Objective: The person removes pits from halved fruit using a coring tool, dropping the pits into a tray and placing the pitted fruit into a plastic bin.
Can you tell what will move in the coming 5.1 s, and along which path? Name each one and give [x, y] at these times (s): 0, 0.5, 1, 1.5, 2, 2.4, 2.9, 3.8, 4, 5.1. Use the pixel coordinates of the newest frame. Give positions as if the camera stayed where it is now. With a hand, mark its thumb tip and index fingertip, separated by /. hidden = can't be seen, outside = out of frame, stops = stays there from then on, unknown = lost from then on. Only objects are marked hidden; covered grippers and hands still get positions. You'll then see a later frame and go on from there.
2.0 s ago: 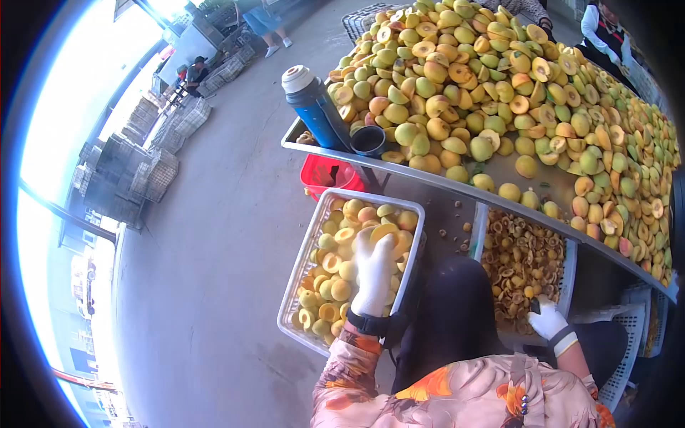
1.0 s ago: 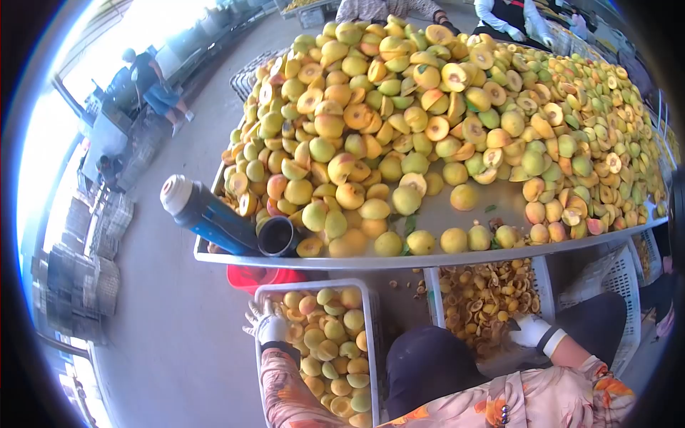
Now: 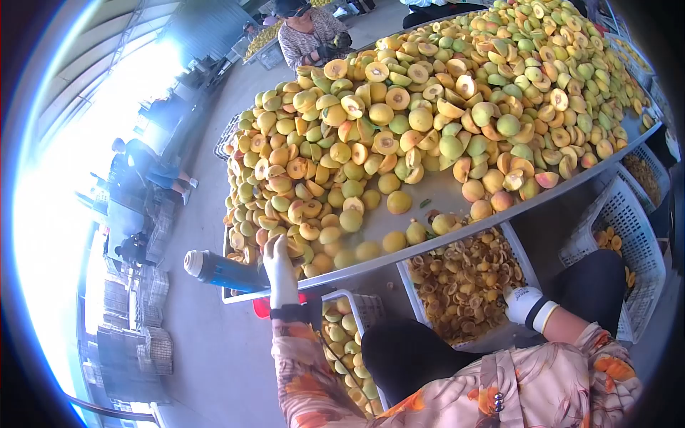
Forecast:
metal coring tool: [502, 301] [504, 303] [514, 307] [489, 336] [488, 338] [488, 340] [459, 349] [487, 300] [489, 299] [469, 304]
yellow peach half: [278, 235] [412, 293] [468, 312] [479, 323] [478, 319] [477, 316] [432, 323] [289, 315] hidden hidden
left hand: [281, 238]/[285, 236] [386, 283]/[402, 261] [470, 302]/[472, 287] [462, 319]/[472, 300] [464, 306]/[477, 293] [467, 303]/[479, 290] [413, 299]/[438, 302] [297, 310]/[278, 308] [298, 312]/[279, 306] [362, 259]/[378, 249]
right hand: [506, 306]/[507, 296] [505, 310]/[505, 292] [515, 321]/[517, 305] [485, 349]/[487, 337] [486, 365]/[474, 349] [493, 366]/[483, 358] [476, 377]/[474, 373] [483, 316]/[487, 302] [488, 316]/[492, 304] [473, 322]/[476, 305]

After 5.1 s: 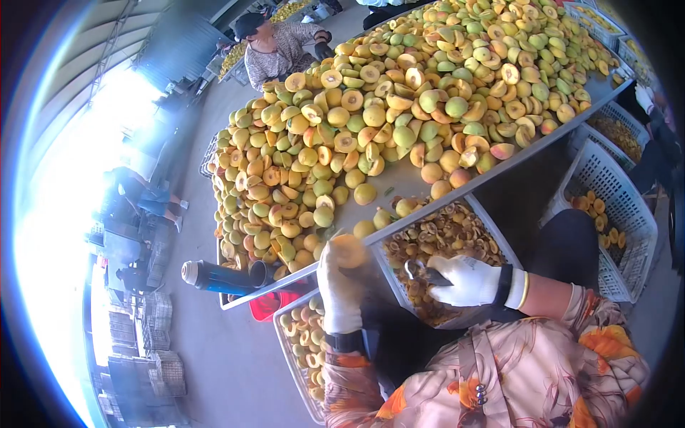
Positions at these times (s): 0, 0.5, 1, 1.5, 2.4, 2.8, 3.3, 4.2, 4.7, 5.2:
metal coring tool: [427, 274] [448, 284] [454, 287] [448, 290] [453, 295] [451, 288] [449, 290] [439, 308] [432, 298] [468, 281]
orange-yellow peach half: [347, 251] [432, 269] [436, 272] [431, 278] [435, 272] [435, 266] [435, 263] [424, 291] [336, 316] [305, 373]
left hand: [324, 243]/[339, 235] [401, 273]/[417, 247] [423, 264]/[426, 250] [397, 274]/[425, 259] [418, 264]/[425, 257] [408, 258]/[428, 249] [417, 254]/[432, 249] [405, 275]/[436, 270] [306, 309]/[335, 291] [310, 369]/[296, 368]
right hand: [433, 290]/[435, 275] [453, 303]/[454, 283] [455, 300]/[451, 284] [449, 305]/[456, 284] [453, 319]/[456, 323] [450, 308]/[440, 299] [454, 312]/[454, 308] [449, 331]/[452, 330] [434, 326]/[431, 324] [470, 291]/[468, 274]

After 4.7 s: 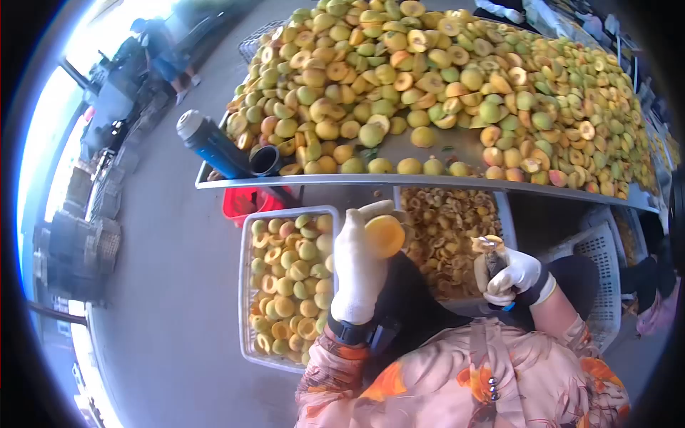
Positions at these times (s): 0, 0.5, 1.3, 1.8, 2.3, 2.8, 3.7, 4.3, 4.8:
metal coring tool: [493, 260] [474, 272] [485, 256] [498, 228] [496, 255] [506, 270] [481, 282] [475, 281] [476, 273]
orange-yellow peach half: [384, 235] [254, 295] hidden hidden hidden hidden hidden hidden hidden
green-yellow peach half: [370, 135] [370, 135] [370, 135] [398, 134] [489, 222] [507, 238] [238, 304] hidden hidden
left hand: [357, 210]/[391, 208] [263, 293]/[246, 286] [362, 137]/[350, 119] [403, 127]/[406, 116] [490, 203]/[496, 199] [515, 218]/[514, 214] [234, 293]/[236, 295] [268, 283]/[250, 275] [383, 126]/[365, 107]
right hand: [484, 291]/[477, 289] [473, 282]/[475, 265] [482, 264]/[488, 251] [494, 245]/[497, 231] [487, 269]/[495, 242] [500, 302]/[482, 276] [483, 291]/[484, 280] [475, 289]/[480, 283] [476, 279]/[477, 274]

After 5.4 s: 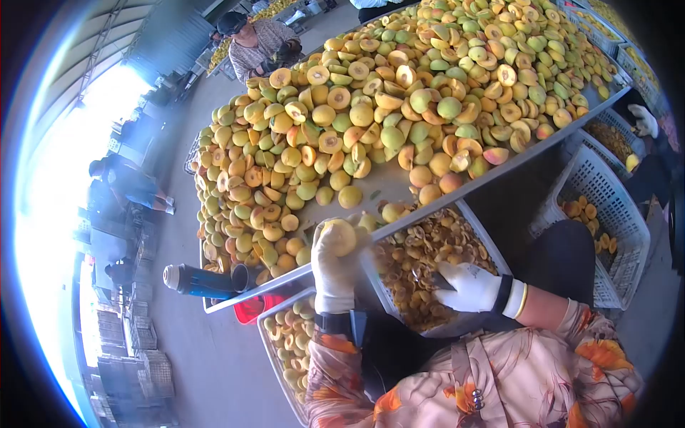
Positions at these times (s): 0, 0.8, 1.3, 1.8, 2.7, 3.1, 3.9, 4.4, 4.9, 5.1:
metal coring tool: [438, 280] [461, 327] [458, 322] [456, 317] [462, 298] [455, 313] [441, 318] [445, 313] [454, 313] [459, 320]
pale yellow peach half: [339, 236] [436, 304] [436, 297] [433, 295] [414, 280] [428, 288] [422, 288] [426, 287] [438, 281] [450, 286]
left hand: [331, 229]/[336, 219] [428, 311]/[439, 292] [421, 305]/[436, 286] [416, 291]/[435, 280] [413, 283]/[415, 264] [429, 298]/[416, 272] [401, 295]/[413, 276] [410, 284]/[421, 269] [420, 278]/[431, 266] [432, 282]/[449, 271]
right hand: [438, 292]/[442, 276] [460, 348]/[455, 337] [454, 340]/[449, 314] [453, 333]/[447, 313] [455, 326]/[446, 304] [449, 327]/[445, 305] [434, 330]/[429, 315] [441, 334]/[424, 327] [453, 344]/[447, 339] [467, 345]/[467, 346]

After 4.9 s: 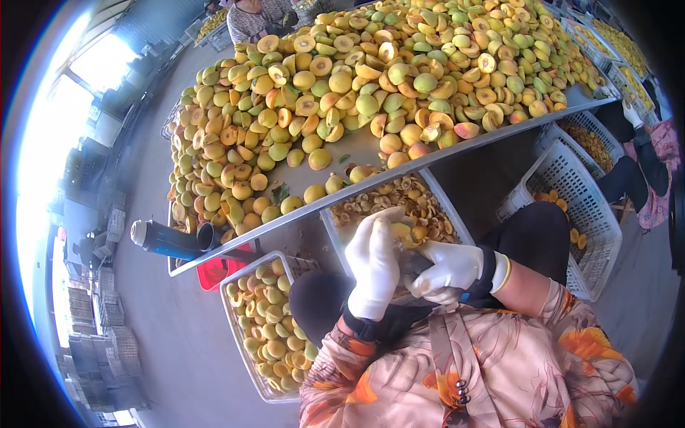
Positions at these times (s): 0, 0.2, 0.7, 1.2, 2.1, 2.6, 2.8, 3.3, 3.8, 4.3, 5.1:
metal coring tool: [415, 260] [421, 266] [423, 268] [365, 281] [410, 273] [415, 272] [410, 275] [409, 275] [407, 276] [410, 275] [404, 270]
pale yellow peach half: [400, 233] [411, 238] [373, 244] [315, 279] [245, 356] hidden hidden hidden hidden hidden hidden
left hand: [382, 220]/[394, 213] [393, 221]/[411, 216] [325, 229]/[374, 212] [298, 275]/[309, 253] [245, 351]/[241, 351] [269, 340]/[252, 338] [261, 338]/[251, 336] [251, 338]/[240, 334] [241, 330]/[239, 330] [251, 314]/[236, 315] [269, 306]/[250, 304]
right hand: [415, 293]/[409, 289] [429, 293]/[430, 296] [445, 303]/[443, 301] [364, 291]/[364, 277] [414, 279]/[413, 266] [417, 280]/[415, 265] [412, 282]/[408, 267] [412, 282]/[405, 267] [409, 284]/[405, 268] [408, 283]/[410, 271] [405, 280]/[411, 270]

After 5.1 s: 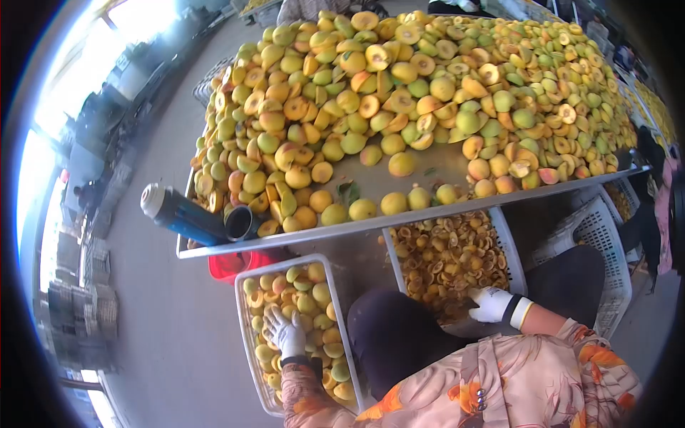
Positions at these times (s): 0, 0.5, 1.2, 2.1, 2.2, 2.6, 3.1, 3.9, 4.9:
metal coring tool: [469, 302] [483, 289] [528, 266] [555, 313] [540, 318] [529, 329] [530, 322] [551, 324] [477, 292]
blushed yellow peach half: [370, 155] [371, 155] [453, 231] [486, 271] [484, 276] [487, 282] [491, 275] [481, 264] [245, 312]
left hand: [296, 314]/[272, 308] [399, 178]/[389, 154] [506, 233]/[503, 205] [549, 303]/[541, 273] [553, 304]/[541, 272] [550, 317]/[541, 284] [552, 282]/[546, 266] [479, 259]/[523, 253] [241, 309]/[238, 306]
right hand: [471, 313]/[474, 302] [482, 298]/[483, 286] [524, 284]/[525, 259] [543, 335]/[555, 310] [532, 339]/[540, 311] [519, 342]/[525, 322] [522, 349]/[510, 329] [559, 357]/[548, 354] [476, 302]/[477, 285]

